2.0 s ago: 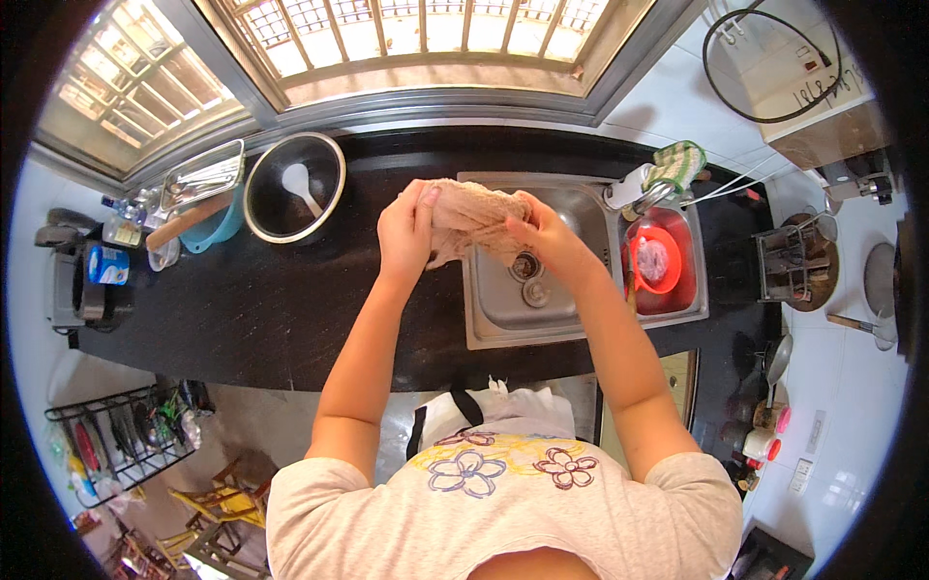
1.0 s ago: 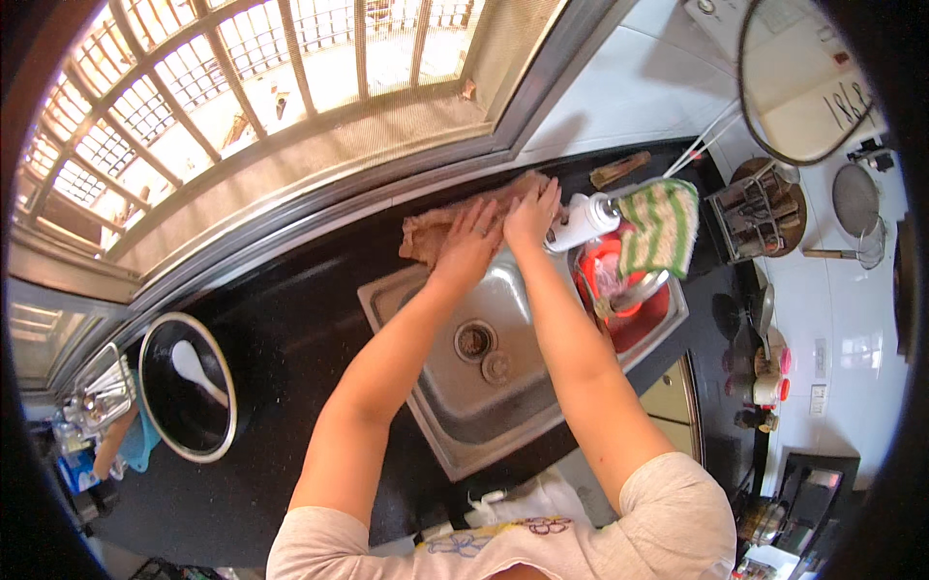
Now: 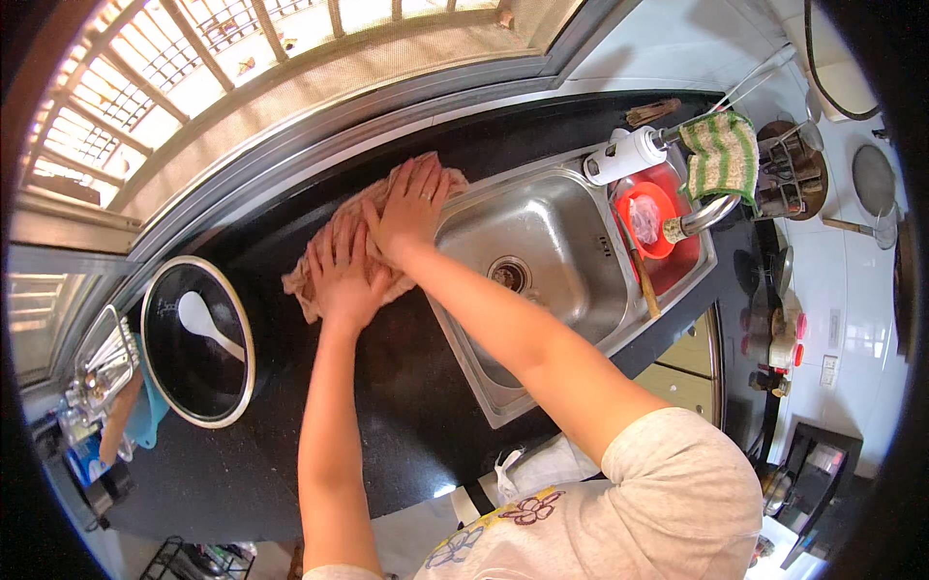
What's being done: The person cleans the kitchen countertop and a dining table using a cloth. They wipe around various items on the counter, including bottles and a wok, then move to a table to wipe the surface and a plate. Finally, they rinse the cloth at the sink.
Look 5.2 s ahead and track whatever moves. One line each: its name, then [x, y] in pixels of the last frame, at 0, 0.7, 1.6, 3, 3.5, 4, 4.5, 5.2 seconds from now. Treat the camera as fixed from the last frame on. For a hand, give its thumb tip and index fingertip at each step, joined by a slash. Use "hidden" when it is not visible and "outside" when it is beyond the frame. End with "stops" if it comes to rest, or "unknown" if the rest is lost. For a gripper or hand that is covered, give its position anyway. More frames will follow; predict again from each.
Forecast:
beige-pink cleaning cloth: [372, 229] [392, 259] [559, 117] [477, 415] [605, 249] [596, 336] [488, 410] [328, 260]
left hand: [381, 265]/[361, 223] [398, 292]/[388, 281] [555, 144]/[565, 121] [500, 443]/[488, 428] [615, 287]/[609, 265] [597, 379]/[607, 355] [493, 451]/[491, 424] [368, 285]/[326, 262]
right hand: [369, 200]/[416, 161] [419, 250]/[420, 221] [582, 111]/[606, 103] [491, 418]/[474, 393] [600, 238]/[591, 213] [608, 338]/[598, 309] [503, 414]/[485, 382] [328, 248]/[308, 220]

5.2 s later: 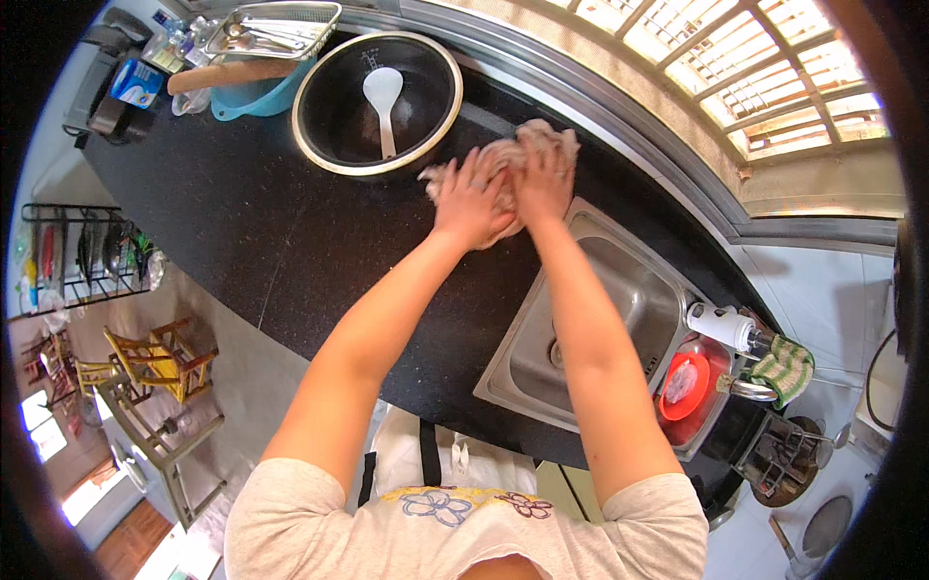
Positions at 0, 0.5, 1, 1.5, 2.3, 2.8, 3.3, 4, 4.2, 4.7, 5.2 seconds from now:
beige-pink cleaning cloth: [505, 171] [502, 263] [473, 338] [472, 133] [658, 237] [644, 172] [497, 238] [447, 384] [429, 389] [243, 298] [322, 303]
left hand: [510, 215]/[503, 170] [496, 326]/[498, 276] [461, 370]/[474, 350] [488, 164]/[482, 133] [649, 246]/[669, 237] [606, 169]/[622, 162] [461, 273]/[484, 248] [412, 390]/[408, 370] [382, 392]/[372, 357] [193, 309]/[193, 293] [259, 321]/[270, 305]
right hand: [512, 165]/[523, 135] [511, 272]/[533, 243] [498, 341]/[494, 324] [491, 127]/[489, 114] [679, 260]/[689, 256] [652, 188]/[677, 187] [519, 260]/[524, 232] [486, 382]/[483, 371] [474, 359]/[481, 345] [405, 325]/[394, 330] [410, 363]/[402, 349]

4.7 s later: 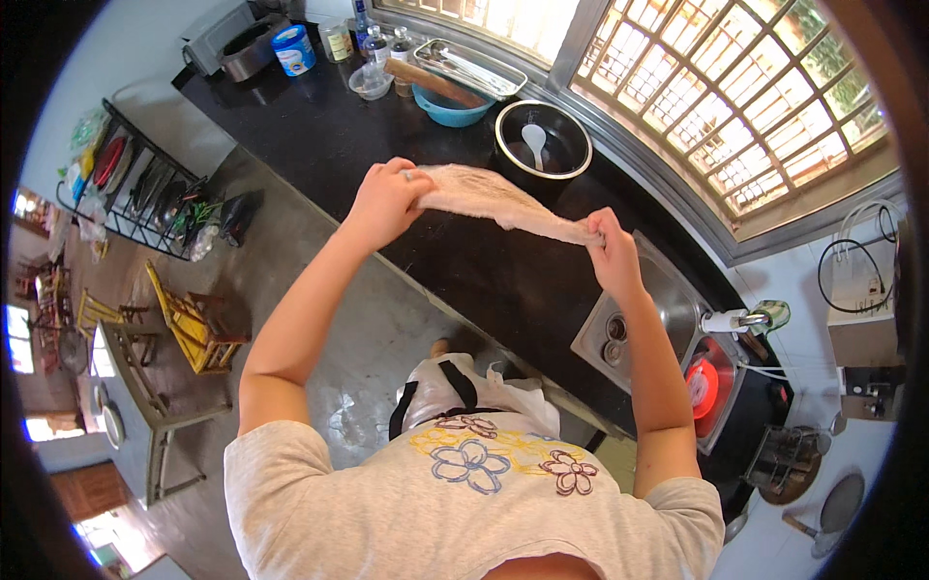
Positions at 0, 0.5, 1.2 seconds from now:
beige-pink cleaning cloth: [493, 200] [470, 260] [494, 290]
left hand: [417, 205]/[435, 190] [401, 266]/[418, 255] [477, 302]/[477, 260]
right hand: [591, 235]/[595, 229] [527, 317]/[524, 305] [501, 329]/[527, 307]

